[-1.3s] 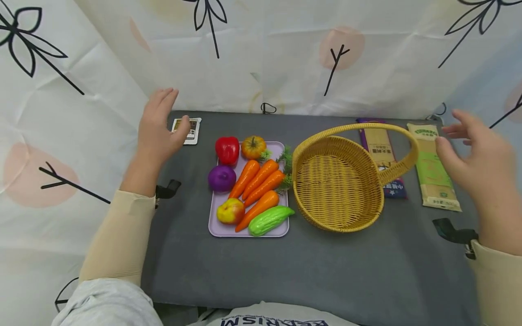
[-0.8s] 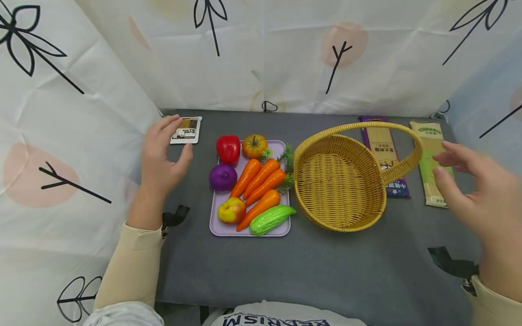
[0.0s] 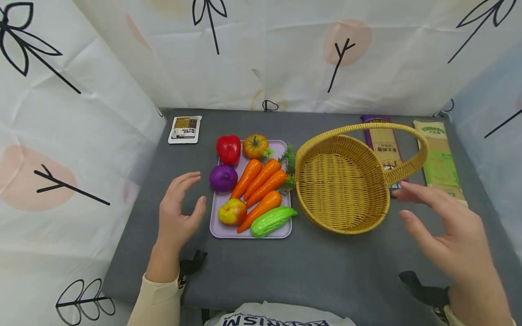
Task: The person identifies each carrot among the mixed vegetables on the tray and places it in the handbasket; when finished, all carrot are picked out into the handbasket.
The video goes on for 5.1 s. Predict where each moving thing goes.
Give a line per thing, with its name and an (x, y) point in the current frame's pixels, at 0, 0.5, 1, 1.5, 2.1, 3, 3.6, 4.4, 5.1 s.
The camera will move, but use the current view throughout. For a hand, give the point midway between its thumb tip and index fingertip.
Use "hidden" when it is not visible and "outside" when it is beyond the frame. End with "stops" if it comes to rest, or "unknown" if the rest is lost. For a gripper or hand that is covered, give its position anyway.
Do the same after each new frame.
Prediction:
yellow wicker handbasket: (343, 184) (343, 184) (343, 184) (343, 184) (343, 184) (343, 184) (345, 181) (350, 175) (350, 175)
left hand: (199, 188) (204, 203) (210, 210) (209, 211) (213, 214) stops
right hand: (401, 200) (355, 202) (342, 205) (327, 210) (295, 206) (270, 190) (277, 192) (289, 185) (278, 187)

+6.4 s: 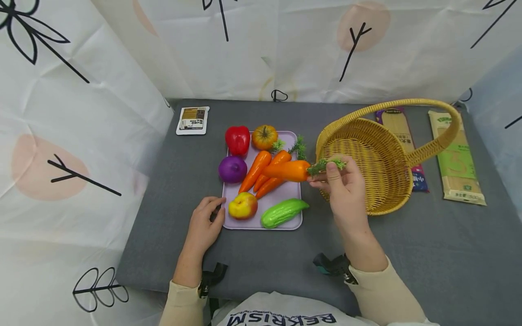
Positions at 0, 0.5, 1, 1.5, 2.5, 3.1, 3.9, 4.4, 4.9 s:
orange carrot with green top: (287, 171) (330, 169) (384, 173) (374, 180) (339, 160) (334, 161) (346, 166) stops
right hand: (326, 162) (395, 169) (453, 182) (423, 178) (349, 163) (335, 174) (352, 160) (323, 167) (290, 170)

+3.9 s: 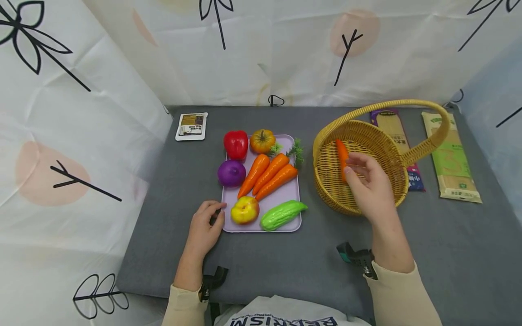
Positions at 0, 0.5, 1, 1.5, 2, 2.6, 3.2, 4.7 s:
orange carrot with green top: (277, 181) (277, 181) (277, 181) (276, 182) (273, 183) (273, 178) (274, 180) (352, 174)
right hand: (348, 160) (320, 167) (288, 172) (289, 170) (289, 166) (285, 162) (290, 161) (374, 142)

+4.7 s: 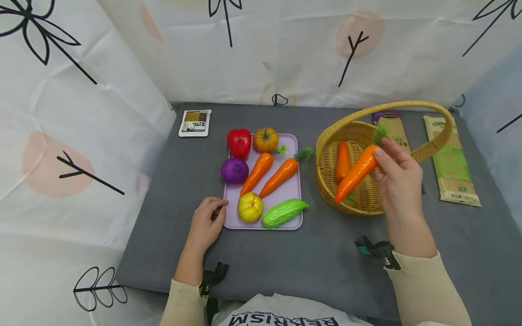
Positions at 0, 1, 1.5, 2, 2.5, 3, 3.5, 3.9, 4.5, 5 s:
right hand: (378, 143) (356, 142) (356, 142) (367, 143) (370, 160) (346, 192) (301, 190) (291, 166) (289, 157) (283, 154)

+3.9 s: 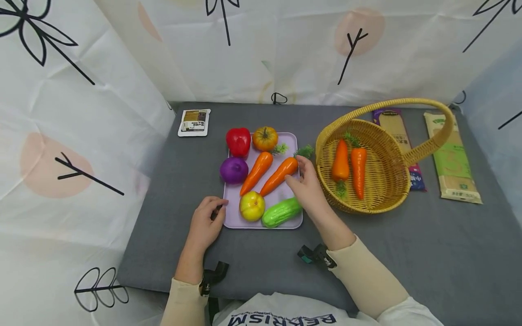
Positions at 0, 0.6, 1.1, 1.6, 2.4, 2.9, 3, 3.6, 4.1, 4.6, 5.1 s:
orange carrot with green top: (281, 175) (279, 174) (277, 172) (272, 178) (277, 182) (280, 179) (280, 174) (284, 178) (320, 196) (368, 203) (394, 195)
right hand: (291, 165) (289, 156) (282, 152) (275, 161) (278, 160) (282, 156) (281, 153) (292, 152) (333, 164) (385, 169) (411, 171)

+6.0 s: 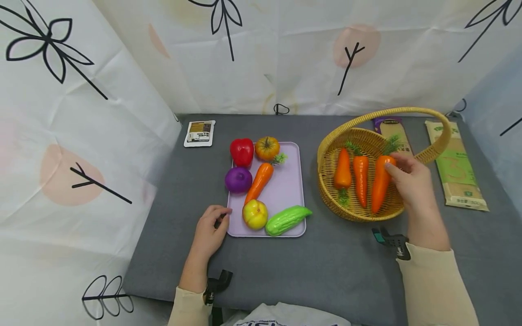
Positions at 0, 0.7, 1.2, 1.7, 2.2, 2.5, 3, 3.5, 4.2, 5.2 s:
orange carrot with green top: (260, 182) (260, 182) (260, 182) (260, 182) (260, 182) (260, 182) (260, 182) (259, 181) (258, 180) (257, 165)
green bitter gourd: (287, 220) (287, 220) (287, 220) (287, 220) (287, 220) (287, 220) (287, 220) (284, 220) (278, 214) (278, 214)
right hand: (390, 156) (390, 160) (393, 163) (379, 165) (329, 171) (289, 171) (267, 168) (261, 167) (262, 164) (268, 143)

